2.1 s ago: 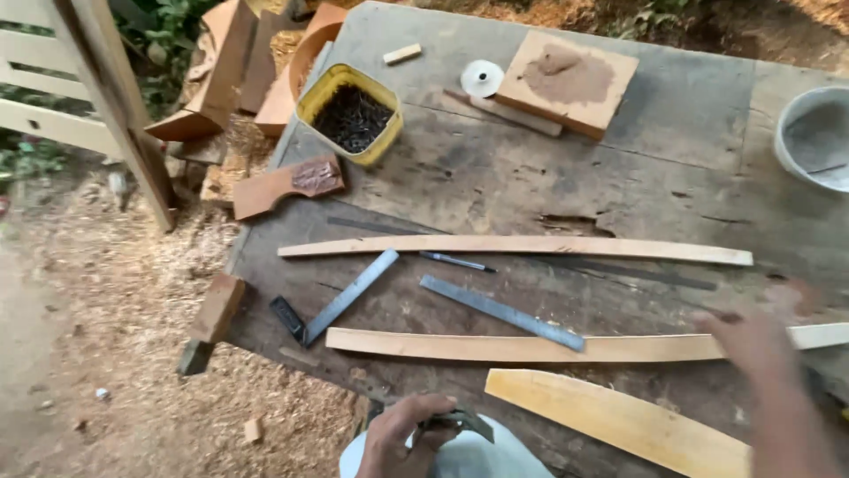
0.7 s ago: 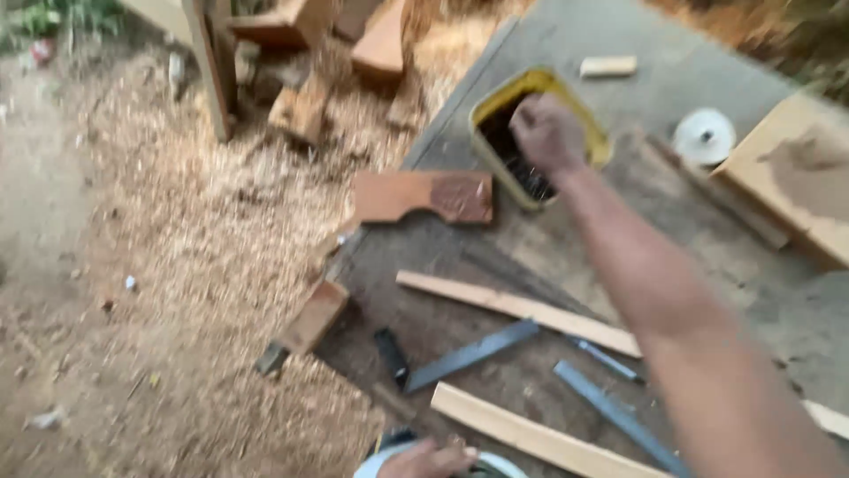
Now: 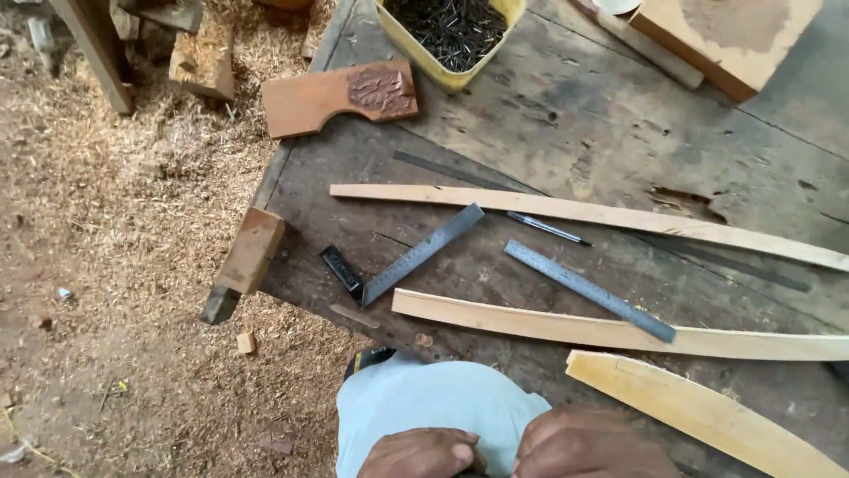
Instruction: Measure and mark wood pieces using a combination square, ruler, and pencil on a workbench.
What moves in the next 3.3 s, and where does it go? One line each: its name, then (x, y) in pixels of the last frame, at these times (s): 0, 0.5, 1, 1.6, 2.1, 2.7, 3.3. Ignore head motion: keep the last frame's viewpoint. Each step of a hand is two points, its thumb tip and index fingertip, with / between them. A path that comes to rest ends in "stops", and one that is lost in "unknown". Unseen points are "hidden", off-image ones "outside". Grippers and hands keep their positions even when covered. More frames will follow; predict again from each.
combination square head: (472, 470) outside outside outside outside outside outside
left hand: (462, 456)/(460, 445) outside outside outside outside outside outside
right hand: outside/(543, 477) outside outside outside outside outside outside

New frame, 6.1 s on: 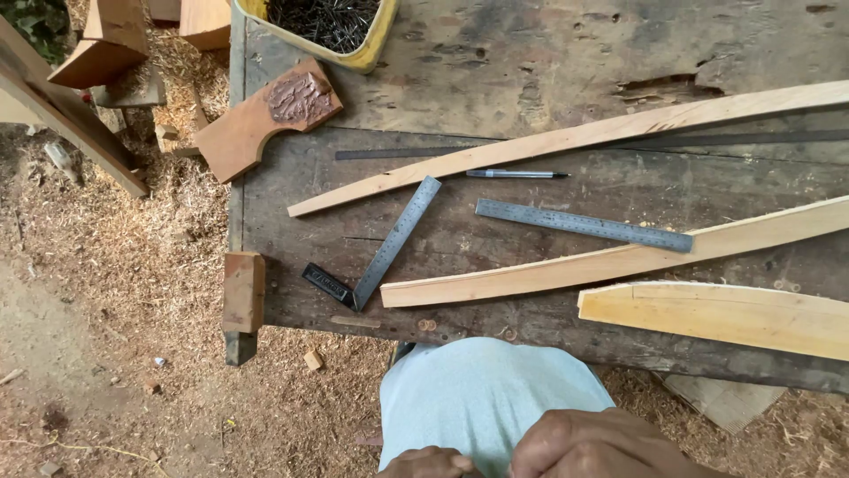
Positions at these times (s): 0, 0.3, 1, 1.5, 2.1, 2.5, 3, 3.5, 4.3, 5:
steel ruler blade: (584, 226) (584, 226) (565, 223) (583, 309) (639, 404) (624, 419) (627, 414) (618, 423) (642, 439) (641, 435)
combination square head: hidden hidden (465, 467) (492, 469) (501, 475) (499, 467) (492, 477) (497, 474) outside outside
right hand: (546, 444)/(558, 473) (553, 418)/(563, 422) (518, 223)/(519, 200) (575, 325)/(567, 305) (609, 440)/(583, 436) (606, 456)/(572, 435) (605, 449)/(573, 426) (610, 439)/(582, 420) (615, 466)/(574, 460) (620, 470)/(572, 459)

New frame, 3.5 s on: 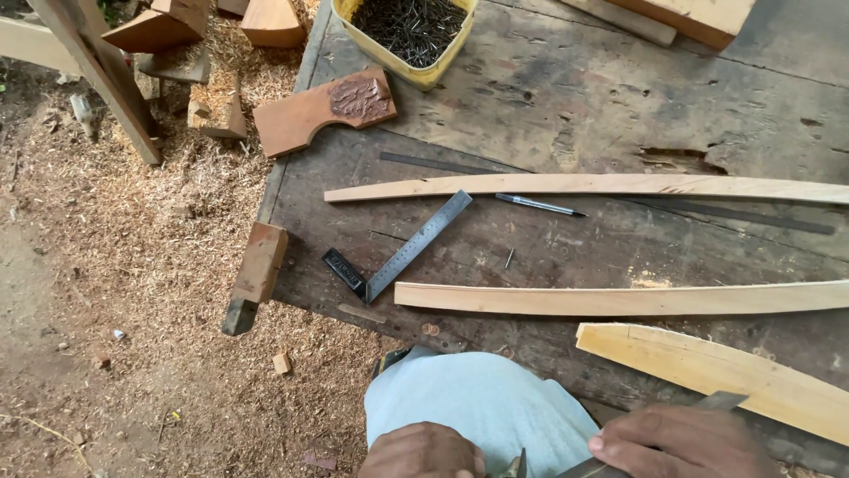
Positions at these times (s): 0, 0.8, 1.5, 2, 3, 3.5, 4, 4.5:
steel ruler blade: (634, 445) (656, 463) (659, 454) (666, 454) (658, 448) (657, 440) (629, 440) (601, 455)
combination square head: (513, 467) (525, 474) (528, 473) (532, 469) (526, 468) (521, 467) (510, 466) (501, 469)
left hand: (472, 461)/(469, 469) outside outside outside (493, 474)/outside outside outside (425, 464)/(480, 466)
right hand: (621, 463)/(599, 437) outside/(586, 473) outside/(590, 466) outside/(591, 464) outside/(613, 463) (627, 465)/(625, 455) (627, 464)/(592, 447) (622, 451)/(584, 431)

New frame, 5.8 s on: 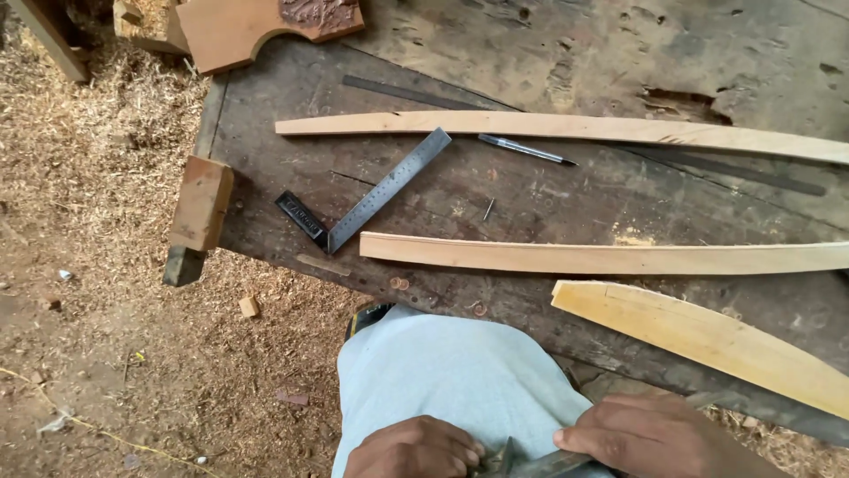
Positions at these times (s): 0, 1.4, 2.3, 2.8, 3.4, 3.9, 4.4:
steel ruler blade: (564, 462) (581, 467) (566, 462) (523, 446) (501, 377) (472, 361) (441, 377)
combination square head: (497, 463) outside outside (488, 470) (489, 421) (488, 413) (452, 422)
left hand: (421, 449)/(441, 446) outside outside/(470, 474) (493, 458)/(477, 447) (492, 426)/(495, 414) (480, 403)/(487, 397) (407, 402)/(451, 391)
right hand: (588, 463)/(558, 428) (593, 464)/(570, 445) (597, 451)/(579, 435) (582, 438)/(581, 431) (536, 397)/(542, 372) (536, 393)/(536, 372) (535, 402)/(528, 384)

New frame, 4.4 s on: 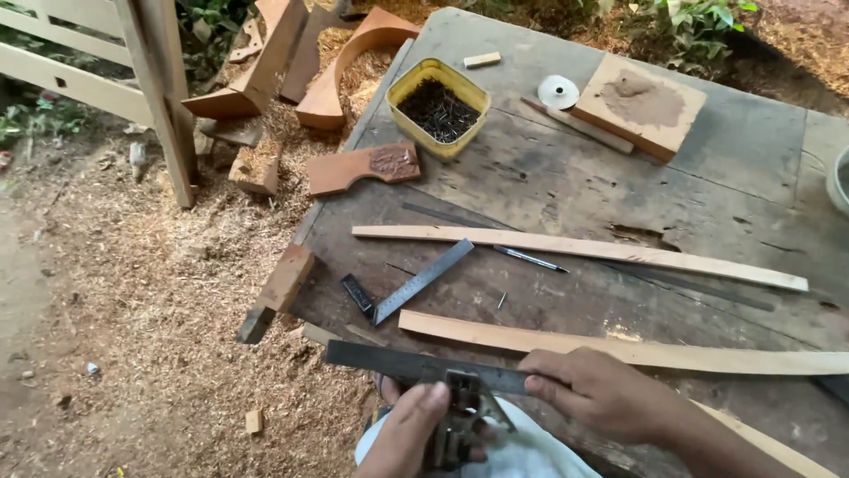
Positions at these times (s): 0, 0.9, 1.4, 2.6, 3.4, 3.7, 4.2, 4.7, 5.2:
steel ruler blade: (458, 373) (431, 337) (446, 323) (455, 327) (454, 334) (450, 334) (456, 331) stops
combination square head: (464, 416) (459, 346) (470, 344) (471, 359) (470, 361) (467, 356) (472, 354) stops
left hand: (432, 387)/(463, 396) (427, 350)/(436, 345) (434, 352)/(439, 344) (438, 360)/(441, 357) stops
right hand: (526, 385)/(523, 385) (486, 366)/(472, 334) (467, 365)/(466, 351) (466, 378)/(463, 363) (468, 374)/(461, 366) (466, 375)/(456, 362) (468, 376)/(457, 361) (468, 378)/(459, 365) (471, 381)/(464, 362)

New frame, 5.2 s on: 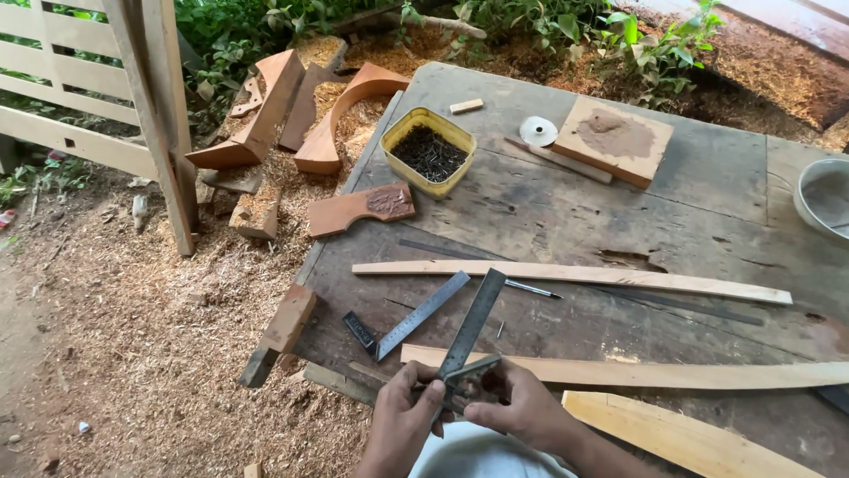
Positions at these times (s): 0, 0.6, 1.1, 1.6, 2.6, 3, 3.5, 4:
steel ruler blade: (456, 358) (465, 360) (463, 353) (467, 347) (476, 339) (464, 343) (481, 359) (453, 357)
combination square head: (472, 381) (479, 388) (480, 380) (484, 374) (490, 364) (484, 369) (492, 389) (475, 389)
left hand: (441, 381)/(443, 383) (447, 387)/(449, 387) (445, 383)/(447, 384) (442, 399)/(449, 379) (449, 407)/(456, 359) (456, 385)/(458, 389) (463, 402)/(467, 391) (446, 394)/(450, 392)
right hand: (470, 403)/(462, 386) (472, 399)/(457, 392) (472, 404)/(463, 387) (485, 383)/(475, 382) (502, 369)/(486, 374) (480, 390)/(476, 373) (489, 403)/(477, 397) (495, 396)/(499, 366)

